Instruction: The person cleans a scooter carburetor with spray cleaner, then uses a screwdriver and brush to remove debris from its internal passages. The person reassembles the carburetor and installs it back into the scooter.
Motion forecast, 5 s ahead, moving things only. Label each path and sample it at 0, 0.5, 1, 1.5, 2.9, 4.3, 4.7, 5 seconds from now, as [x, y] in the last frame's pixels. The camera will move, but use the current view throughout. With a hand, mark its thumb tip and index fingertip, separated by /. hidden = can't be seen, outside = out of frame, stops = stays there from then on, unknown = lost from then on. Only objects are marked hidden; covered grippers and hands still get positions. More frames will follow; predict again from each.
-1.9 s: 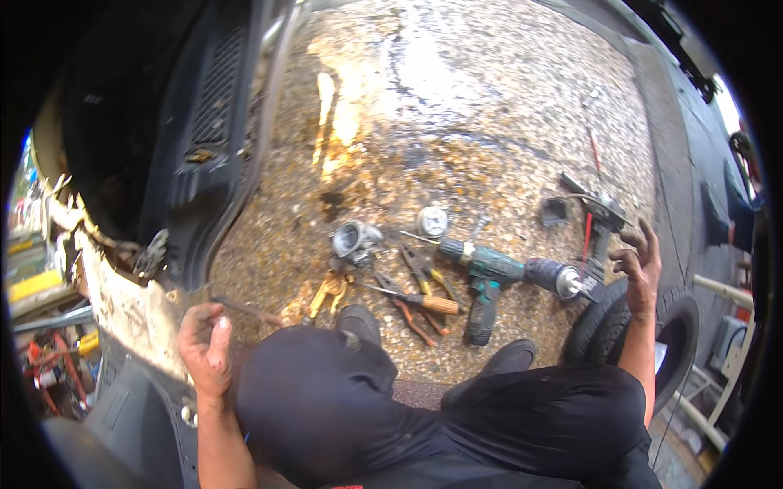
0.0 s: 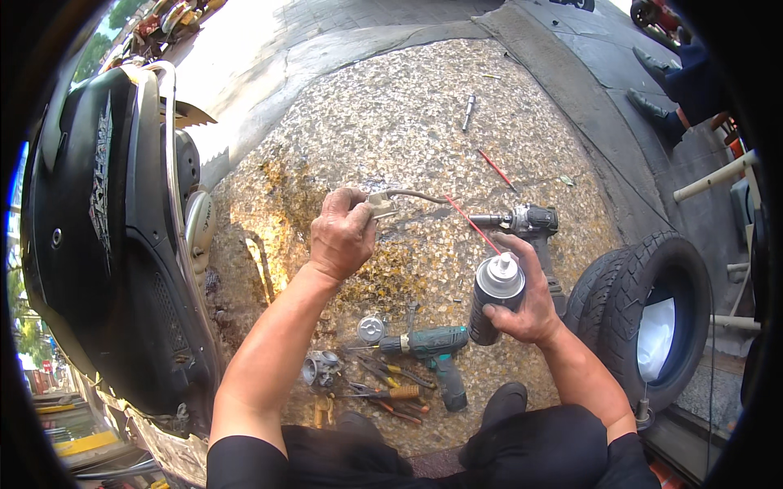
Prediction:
aerosol cleaner can with red straw: [494, 297] [482, 307] [428, 282] [430, 275] [404, 310] [442, 298] [442, 306] [432, 312]
carburetor float bowl with drain hose: [378, 204] [377, 209] [345, 182] [350, 188] [346, 198] [353, 231] [356, 229] [357, 214]
left hand: [370, 218]/[372, 209] [363, 220]/[360, 215] [350, 194]/[349, 190] [340, 198]/[337, 194] [328, 196]/[326, 204] [341, 228]/[341, 220] [344, 229]/[343, 219] [350, 223]/[350, 218]
right hand: [489, 309]/[503, 234] [473, 313]/[477, 244] [407, 284]/[390, 225] [408, 274]/[391, 217] [403, 319]/[369, 275] [418, 299]/[403, 251] [420, 309]/[401, 263] [416, 322]/[388, 276]

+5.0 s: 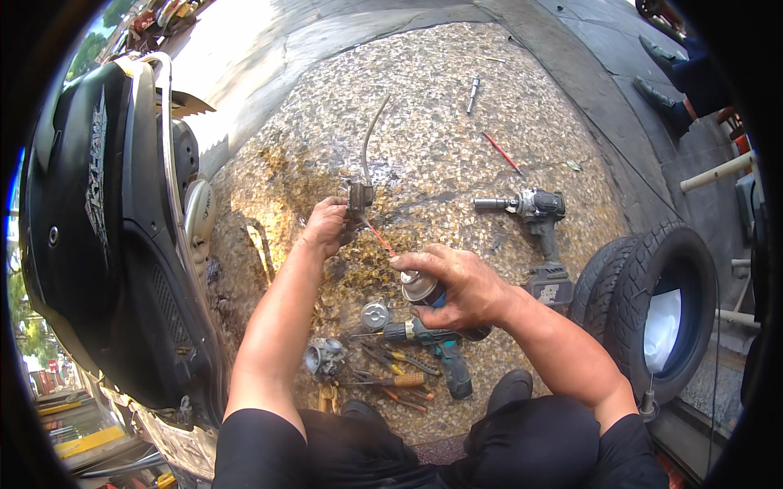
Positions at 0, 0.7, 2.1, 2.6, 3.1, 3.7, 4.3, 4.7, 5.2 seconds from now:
aerosol cleaner can with red straw: [438, 298] [435, 295] [440, 297] [443, 304] [488, 319] [484, 332] [468, 337] [417, 293] [418, 276]
carburetor float bowl with drain hose: [360, 198] [355, 197] [360, 198] [346, 206] [316, 229] [316, 274] stops
round silver carburetor cap: [374, 315] [374, 315] [374, 315] [374, 315] [374, 315] [375, 314] [368, 288] [343, 192] [337, 181]
left hand: [352, 208]/[352, 202] [350, 205]/[357, 199] [356, 202]/[346, 179] [349, 200]/[346, 178] [319, 218]/[312, 204] [373, 315]/[357, 294] [367, 291]/[359, 281] [346, 199]/[338, 193] [340, 190]/[333, 181]
right hand: [421, 308]/[393, 261] [420, 306]/[394, 255] [423, 303]/[400, 256] [431, 310]/[407, 259] [478, 319]/[479, 270] [477, 337]/[472, 287] [456, 343]/[442, 292] [403, 296]/[378, 245] [402, 271]/[379, 221]

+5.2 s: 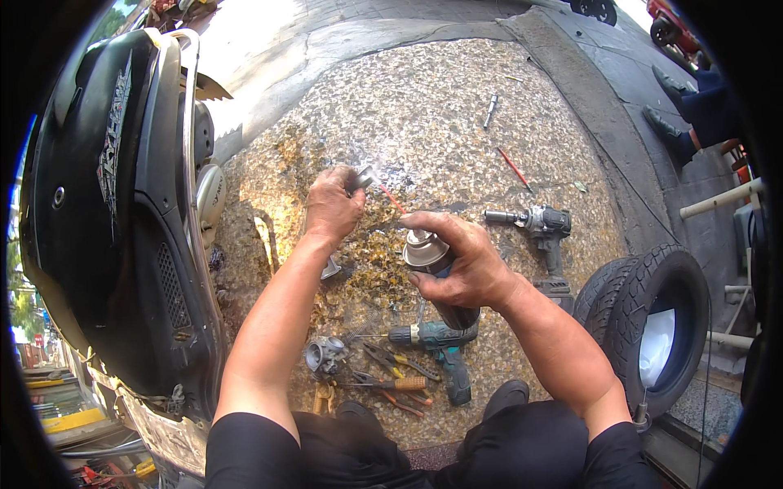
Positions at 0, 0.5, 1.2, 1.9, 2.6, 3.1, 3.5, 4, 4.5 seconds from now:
aerosol cleaner can with red straw: [439, 278] [435, 285] [448, 283] [464, 277] [511, 300] [541, 342] [550, 371] stops
round silver carburetor cap: [361, 178] [352, 175] [372, 182] [385, 198] [410, 202] [417, 235] [426, 254] [341, 249] [268, 302]
left hand: [359, 189]/[353, 180] [341, 175]/[338, 178] [359, 200]/[369, 189] [354, 205]/[369, 195] [396, 206]/[392, 197] [405, 236]/[399, 232] [419, 256]/[412, 250] [345, 238]/[339, 228] [288, 283]/[285, 277]
right hand: [422, 272]/[407, 220] [418, 290]/[403, 237] [428, 281]/[419, 226] [451, 252]/[445, 203] [499, 291]/[499, 236] [536, 355]/[570, 307] [557, 379]/[593, 335] [401, 390]/[397, 371] [323, 394]/[322, 404]

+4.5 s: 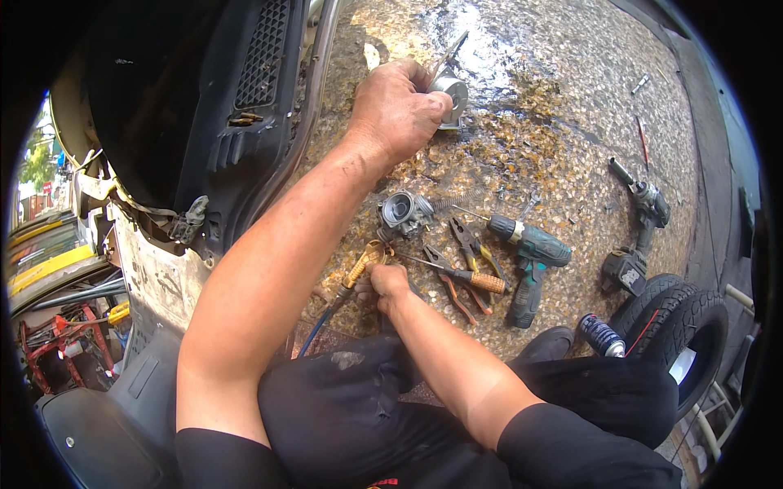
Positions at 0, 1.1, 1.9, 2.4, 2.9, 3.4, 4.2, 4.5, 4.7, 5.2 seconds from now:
round silver carburetor cap: [449, 99] [493, 49] outside [458, 5] [455, 18] [452, 34] [460, 35] [486, 58] [483, 59] [550, 196]
yellow air blow gun: [363, 263] [410, 151] [441, 119] [440, 124] [441, 127] [432, 129] [422, 144] [415, 155] [416, 175] [448, 214]
left hand: [443, 103]/[432, 97] [463, 54]/[456, 53] [423, 3]/[430, 1] [435, 21]/[440, 11] [421, 45]/[434, 37] [414, 55]/[425, 49] [435, 52]/[432, 48] [447, 48]/[453, 45] [445, 48]/[458, 50] [529, 189]/[530, 189]
right hand: [368, 262]/[362, 273] [422, 141]/[401, 130] [388, 151]/[397, 160] [386, 158]/[392, 160] [391, 152]/[399, 160] [386, 155]/[392, 160] [376, 173]/[380, 177] [373, 189]/[385, 191] [377, 204]/[387, 187] [415, 231]/[435, 199]

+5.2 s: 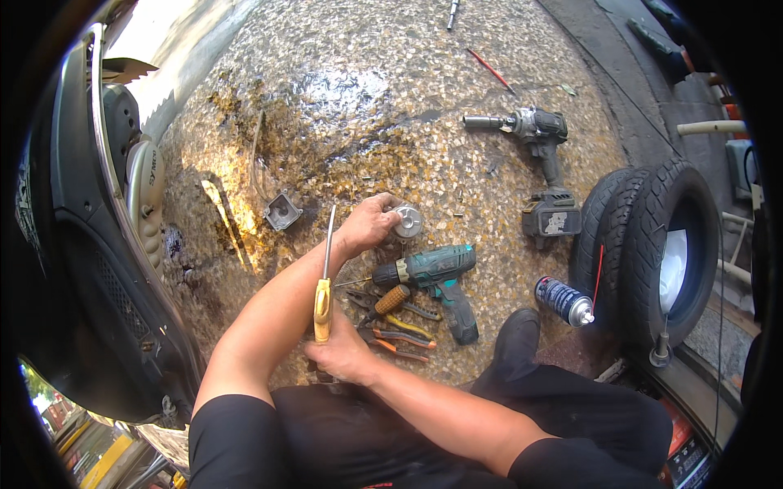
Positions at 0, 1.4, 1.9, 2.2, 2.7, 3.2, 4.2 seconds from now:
carburetor float bowl with drain hose: [283, 213] [238, 195] [241, 203] [227, 196] [220, 203] [222, 193] [228, 198]
yellow air blow gun: [323, 308] [283, 288] [279, 286] [278, 294] stops
left hand: [400, 215]/[403, 210] [251, 204]/[235, 173] [248, 213]/[235, 180] [226, 192]/[218, 178] [203, 199]/[220, 186] [203, 181]/[217, 176] [248, 202]/[215, 181]
right hand: [305, 340]/[312, 297] [266, 324]/[275, 323] [264, 326]/[269, 313] [267, 331]/[276, 332] stops

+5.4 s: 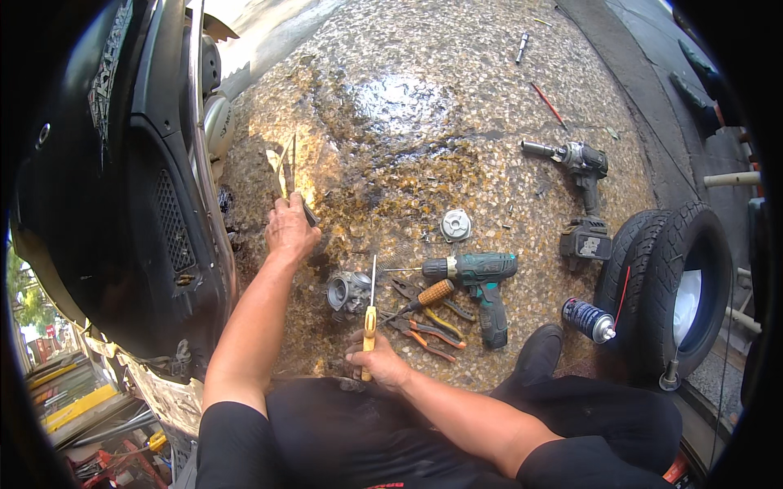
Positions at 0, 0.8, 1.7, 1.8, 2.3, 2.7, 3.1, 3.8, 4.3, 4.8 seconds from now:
carburetor float bowl with drain hose: [306, 215] hidden [300, 236] [300, 236] [300, 236] [300, 236] [300, 236] hidden hidden hidden
yellow air blow gun: [369, 330] [374, 324] [391, 317] [390, 316] [384, 311] [383, 310] [382, 309] [358, 311] [354, 313] [342, 317]
left hand: [313, 228]/[295, 198] [324, 194]/[323, 185] [419, 193]/[415, 184] [413, 190]/[410, 180] [409, 173]/[405, 160] [386, 165]/[381, 162] [376, 177]/[371, 176] [364, 164]/[363, 172] [350, 168]/[340, 179] [333, 173]/[338, 186]
right hand: [346, 359]/[349, 339] [351, 349]/[356, 331] [364, 338]/[370, 324] [363, 335]/[371, 320] [358, 331]/[364, 320] [356, 331]/[365, 316] [355, 333]/[362, 318] [334, 342]/[341, 329] [330, 343]/[338, 330] [323, 346]/[335, 323]

